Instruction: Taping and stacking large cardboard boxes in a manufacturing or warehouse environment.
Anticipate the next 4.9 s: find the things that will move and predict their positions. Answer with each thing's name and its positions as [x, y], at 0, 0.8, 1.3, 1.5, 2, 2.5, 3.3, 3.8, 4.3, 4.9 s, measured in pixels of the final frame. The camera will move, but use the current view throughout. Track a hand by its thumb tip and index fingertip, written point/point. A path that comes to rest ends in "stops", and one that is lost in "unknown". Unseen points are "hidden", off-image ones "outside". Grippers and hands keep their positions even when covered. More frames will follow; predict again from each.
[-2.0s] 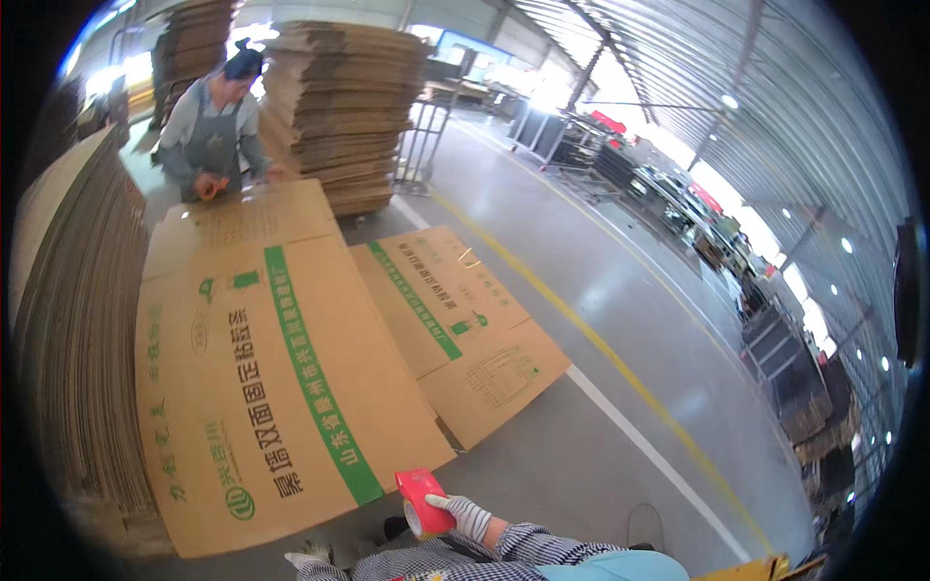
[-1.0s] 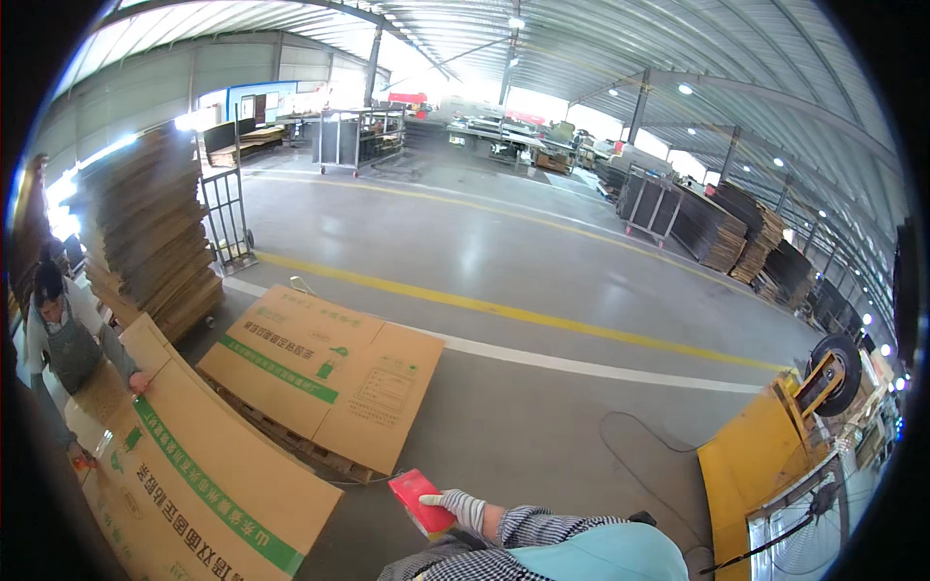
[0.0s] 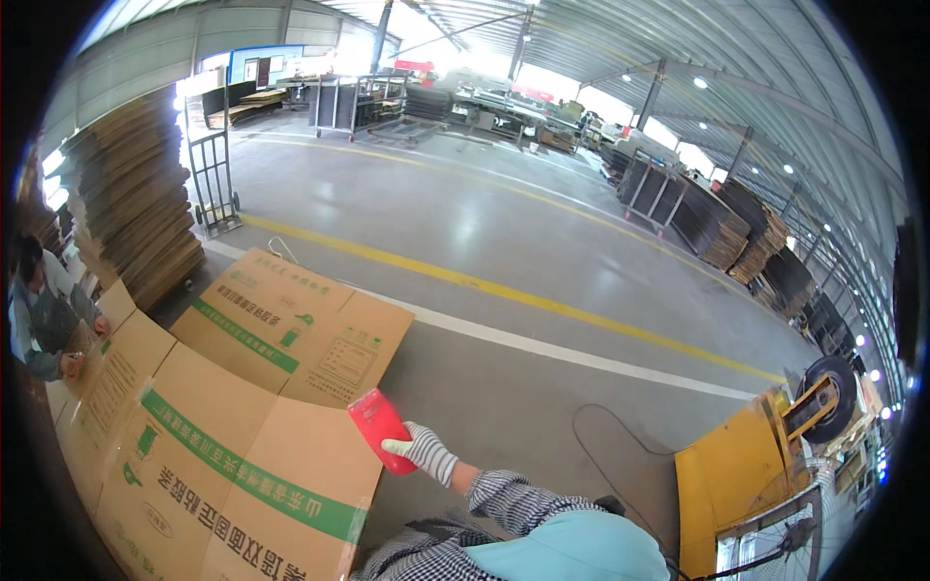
red tape dispenser: [382, 431] [370, 457] [379, 452] [329, 451] [319, 468] [290, 443] [373, 398] [202, 430] [114, 460] [110, 451]
flattened printed cardboard boxes: [196, 479] [206, 499] [167, 504] [129, 469] [139, 442] hidden [146, 451] [168, 469] [124, 453] [124, 453]
left hand: outside/[277, 575] outside outside [213, 574]/[212, 570] [197, 551]/[204, 549] unknown
right hand: [384, 443]/[389, 428] [373, 466]/[380, 447] [378, 458]/[380, 448] [331, 456]/[335, 447] [315, 473]/[327, 465] [287, 441]/[292, 439] [363, 385]/[371, 389] [191, 414]/[203, 419] [109, 448]/[118, 457] [110, 446]/[113, 440]

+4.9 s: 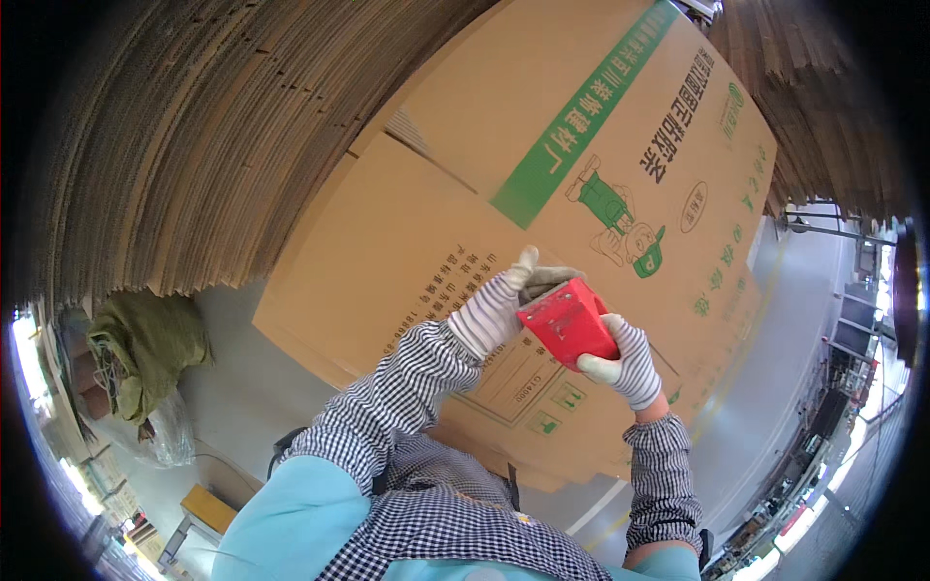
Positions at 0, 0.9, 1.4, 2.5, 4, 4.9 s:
red tape dispenser: [568, 324] [635, 335] [650, 352] [551, 319] [645, 476] [590, 490]
flattened printed cardboard boxes: [552, 232] [552, 232] [552, 232] [552, 232] [552, 269] [537, 269]
left hand: [547, 266]/[574, 276] [475, 176]/[484, 179] [423, 181]/[436, 185] [444, 201]/[443, 203] [459, 222]/[465, 213] [394, 440]/[389, 415]
right hand: [578, 363]/[590, 330] [642, 335]/[649, 337] [651, 364]/[668, 356] [554, 320]/[567, 314] [655, 476]/[651, 469] [589, 487]/[577, 468]

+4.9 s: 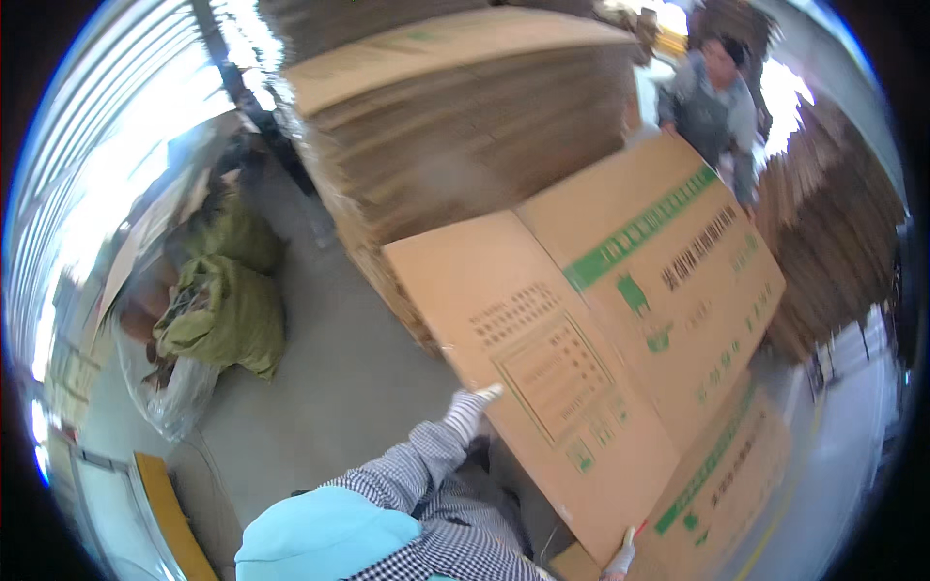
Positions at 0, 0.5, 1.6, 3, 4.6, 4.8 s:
red tape dispenser: [634, 537] hidden [525, 372] outside hidden [712, 385]
flattened printed cardboard boxes: [603, 327] [522, 104] [394, 44] [616, 342] stops
flattened printed cardboard boxes: [715, 487] [715, 487] [715, 487] [649, 508] [845, 297] [687, 245]
left hand: [493, 387]/[490, 378] [440, 329]/[434, 274] [295, 86]/[283, 87] [545, 517]/[538, 513] [751, 537]/[775, 438] [654, 415]/[643, 391]
right hand: [634, 526]/[620, 519] [575, 393]/[554, 374] [535, 373]/[532, 372] outside [778, 435]/[788, 426] [695, 396]/[712, 387]

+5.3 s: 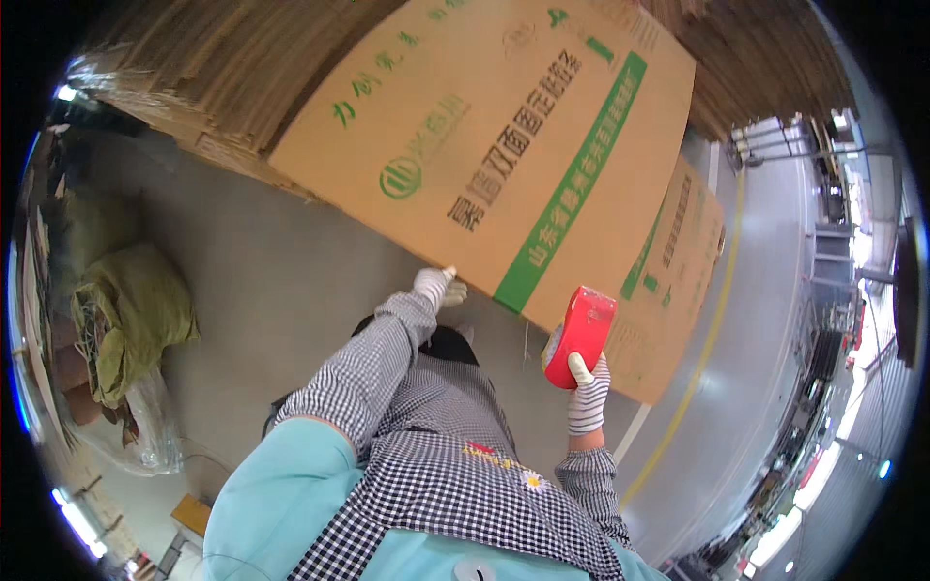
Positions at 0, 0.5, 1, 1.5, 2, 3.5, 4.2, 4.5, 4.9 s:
red tape dispenser: [578, 337] [514, 359] [444, 319] [419, 288] [522, 351] [587, 417] [520, 402] [461, 382] [405, 355]
flattened printed cardboard boxes: [516, 138] [502, 175] [480, 166] [480, 166] [480, 173] [493, 173] [469, 183] [451, 201] [451, 201]
left hand: [458, 265]/[461, 276] [437, 263]/[469, 267] [426, 280]/[438, 291] [331, 225]/[313, 214] [323, 217]/[327, 225] [525, 325]/[521, 313] [393, 268]/[389, 274] [398, 327]/[430, 349] [347, 291]/[354, 293]
right hand: [582, 353]/[589, 334] [522, 383]/[522, 354] [448, 350]/[465, 323] [415, 298]/[443, 286] [515, 359]/[541, 355] [585, 419]/[590, 419] [525, 417]/[527, 395] [462, 404]/[476, 385] [409, 375]/[431, 359]

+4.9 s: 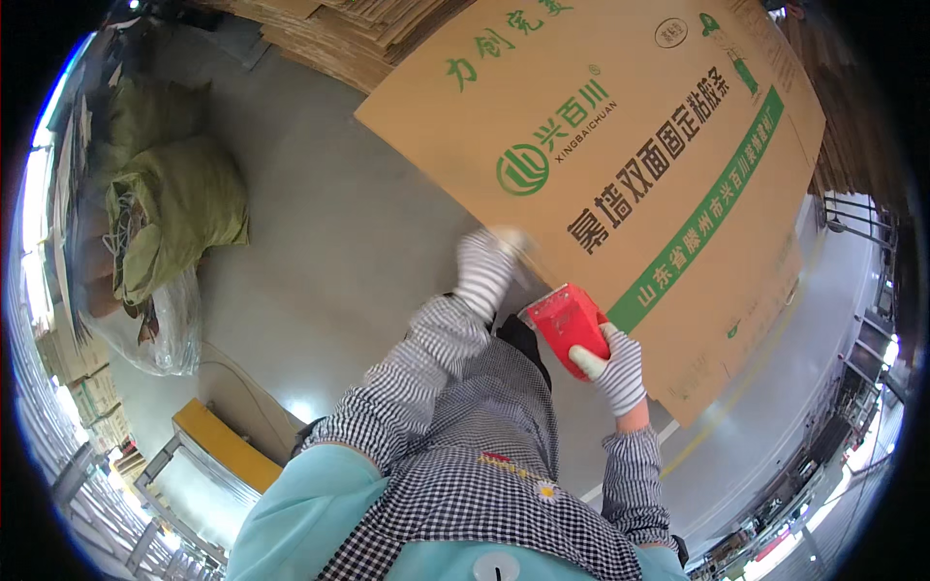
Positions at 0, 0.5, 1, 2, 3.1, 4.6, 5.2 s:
red tape dispenser: [568, 328] [566, 337] [620, 354] [665, 312] [668, 337] [597, 502] [632, 518]
flattened printed cardboard boxes: [632, 174] [626, 174] [622, 168] [649, 174] [670, 144] [739, 332] [681, 412]
left hand: [520, 231]/[522, 235] [439, 170]/[437, 175] [435, 170]/[434, 173] [525, 207]/[483, 191] [473, 213]/[483, 210] [512, 372]/[520, 339] [493, 439]/[503, 401]
right hand: [574, 354]/[593, 339] [571, 360]/[597, 351] [616, 362]/[627, 359] [650, 320]/[671, 322] [671, 341]/[670, 336] [609, 508]/[605, 498] [631, 514]/[630, 513]

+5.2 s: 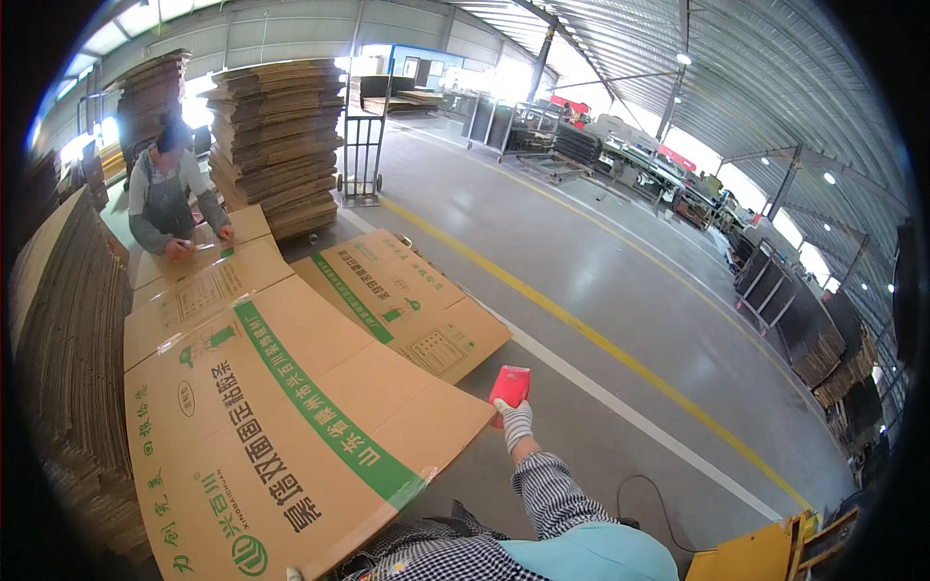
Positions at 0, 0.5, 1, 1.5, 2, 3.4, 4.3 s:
red tape dispenser: [509, 394] [501, 398] [485, 418] [486, 418] [476, 424] [497, 406] [356, 379]
flattened printed cardboard boxes: [262, 407] [263, 393] [244, 406] [209, 402] [236, 377] [222, 384] [228, 392]
left hand: [276, 524]/[282, 516] [279, 527]/[283, 520] [272, 553]/[272, 544] [257, 531]/[256, 527] [262, 482]/[259, 483] [287, 454]/[279, 435] [246, 477]/[230, 478]
right hand: [495, 399]/[508, 397] [485, 409]/[504, 406] [475, 428]/[491, 425] [480, 423]/[493, 413] [460, 428]/[470, 421] [489, 402]/[493, 400] [355, 370]/[359, 374]

